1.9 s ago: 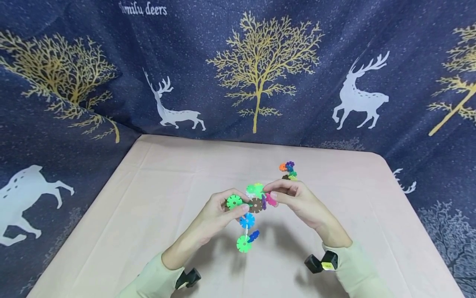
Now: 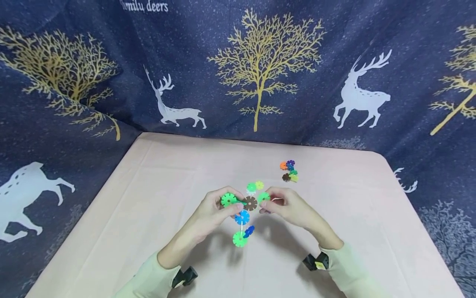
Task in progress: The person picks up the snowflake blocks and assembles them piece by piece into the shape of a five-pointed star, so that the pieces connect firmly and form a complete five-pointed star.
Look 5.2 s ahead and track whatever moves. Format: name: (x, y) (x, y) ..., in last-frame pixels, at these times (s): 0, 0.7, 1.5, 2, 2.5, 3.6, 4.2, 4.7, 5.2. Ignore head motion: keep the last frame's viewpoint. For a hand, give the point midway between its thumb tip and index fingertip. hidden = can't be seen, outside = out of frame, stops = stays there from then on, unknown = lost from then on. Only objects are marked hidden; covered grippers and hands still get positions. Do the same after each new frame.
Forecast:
main multicolored snowflake block assembly: (241, 214) (248, 216) (251, 213) (249, 214) (254, 214) (259, 216) (249, 217) (243, 214) (242, 216)
green, purple and pink snowflake cluster: (264, 199) (269, 191) (269, 194) (269, 195) (271, 196) (267, 194) (252, 193) (240, 191) (238, 191)
left hand: (243, 204) (248, 206) (248, 203) (252, 205) (255, 205) (262, 207) (251, 206) (242, 204) (240, 198)
right hand: (260, 208) (268, 189) (273, 188) (271, 190) (275, 192) (266, 187) (263, 176) (256, 184) (260, 188)

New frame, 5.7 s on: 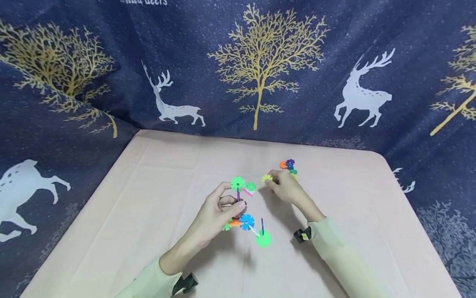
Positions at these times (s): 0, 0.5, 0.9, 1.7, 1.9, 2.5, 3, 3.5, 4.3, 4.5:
main multicolored snowflake block assembly: (245, 217) (248, 215) (247, 214) (250, 213) (250, 214) (253, 214) stops
yellow snowflake block: (267, 179) (271, 182) (265, 192) (263, 195) stops
right hand: (265, 184) (269, 186) (265, 197) (260, 201) (260, 202) (260, 201) (262, 201) (268, 194) (294, 174) (293, 178)

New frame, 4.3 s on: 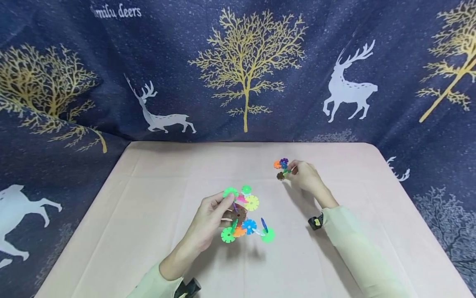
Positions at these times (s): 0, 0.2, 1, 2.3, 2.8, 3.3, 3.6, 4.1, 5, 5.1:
brown, green and yellow snowflake cluster: (284, 174) (284, 175) (279, 176) (265, 192) (260, 192) stops
left hand: (235, 203) (234, 203) (238, 204) (234, 198) (231, 196) (242, 200) (244, 202) (246, 200) (244, 204) (243, 204)
right hand: (286, 173) (286, 177) (278, 174) (267, 187) (266, 189) (265, 188) (266, 190) (265, 189) (260, 188) (259, 190)

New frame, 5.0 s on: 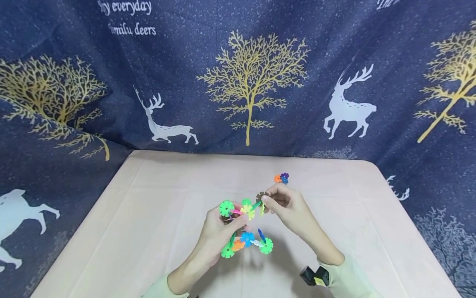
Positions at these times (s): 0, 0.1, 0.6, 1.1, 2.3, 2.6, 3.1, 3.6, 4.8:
main multicolored snowflake block assembly: (244, 233) (243, 232) (237, 229) (234, 227) (235, 223) (236, 219) (239, 221) (248, 229) (251, 230)
green, purple and pink snowflake cluster: (230, 212) (229, 212) (222, 211) (218, 210) (216, 206) (216, 205) (220, 205) (230, 223) (235, 232)
yellow snowflake block: (248, 212) (247, 213) (239, 212) (236, 209) (234, 204) (234, 203) (238, 202) (244, 213) (243, 220)
brown, green and yellow snowflake cluster: (261, 202) (261, 203) (253, 203) (247, 201) (248, 195) (247, 193) (250, 189) (251, 197) (244, 200)
green and white snowflake pair: (246, 203) (246, 203) (246, 203) hidden (252, 200) (254, 201) (252, 205) (258, 204) (261, 214)
left hand: (245, 214) (244, 215) (237, 214) (233, 213) (231, 207) (231, 206) (236, 205) (239, 208) (245, 210)
right hand: (262, 200) (261, 201) (259, 193) (246, 202) (256, 204) (258, 208) (252, 208) (260, 210) (261, 219)

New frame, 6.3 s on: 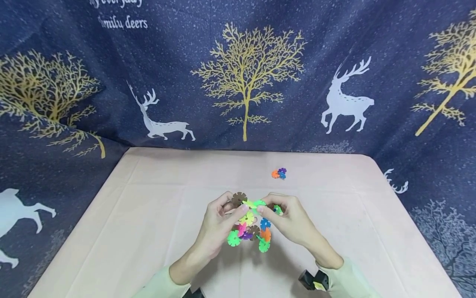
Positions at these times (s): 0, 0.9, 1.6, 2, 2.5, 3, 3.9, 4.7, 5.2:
main multicolored snowflake block assembly: (251, 225) (245, 222) (239, 220) (240, 221) (241, 223) (244, 223) (247, 220) (246, 215) (249, 220)
green, purple and pink snowflake cluster: (239, 235) (231, 233) (226, 233) (226, 233) (227, 235) (229, 235) (232, 233) (233, 228) (233, 234)
yellow snowflake block: (248, 218) (238, 216) (232, 216) (233, 217) (234, 219) (236, 219) (239, 216) (239, 212) (233, 211)
brown, green and yellow snowflake cluster: (242, 201) (235, 199) (228, 200) (229, 200) (230, 202) (232, 201) (234, 197) (232, 195) (232, 199)
green and white snowflake pair: (258, 205) (250, 205) (243, 203) (243, 204) (246, 206) (247, 205) stops
orange, blue and purple snowflake cluster: (280, 173) (280, 173) (279, 172) (278, 173) (283, 174) (277, 177) (271, 195) (267, 194) (265, 195)
left hand: (244, 209) (236, 197) (229, 198) (229, 198) (231, 199) (233, 198) (235, 196) (234, 192) (244, 199)
right hand: (256, 211) (263, 195) (280, 169) (278, 170) (280, 177) (276, 176) (273, 193) (268, 191) (266, 191)

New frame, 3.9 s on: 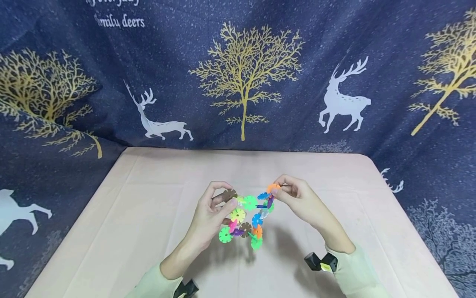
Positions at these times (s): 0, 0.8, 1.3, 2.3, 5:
main multicolored snowflake block assembly: (245, 219) (245, 214) (247, 220) (250, 223) (232, 217)
green, purple and pink snowflake cluster: (231, 233) (232, 228) (232, 234) (232, 238) (216, 235)
yellow snowflake block: (238, 215) (238, 212) (232, 211) (237, 221) (220, 219)
brown, green and yellow snowflake cluster: (232, 197) (231, 195) (230, 199) (227, 200) (208, 198)
green and white snowflake pair: (248, 202) (248, 199) (247, 201) (245, 203) (226, 199)
orange, blue and purple snowflake cluster: (269, 195) (265, 194) (263, 194) (261, 197) (241, 193)
left hand: (233, 195) (232, 192) (243, 199) (244, 205) (224, 201)

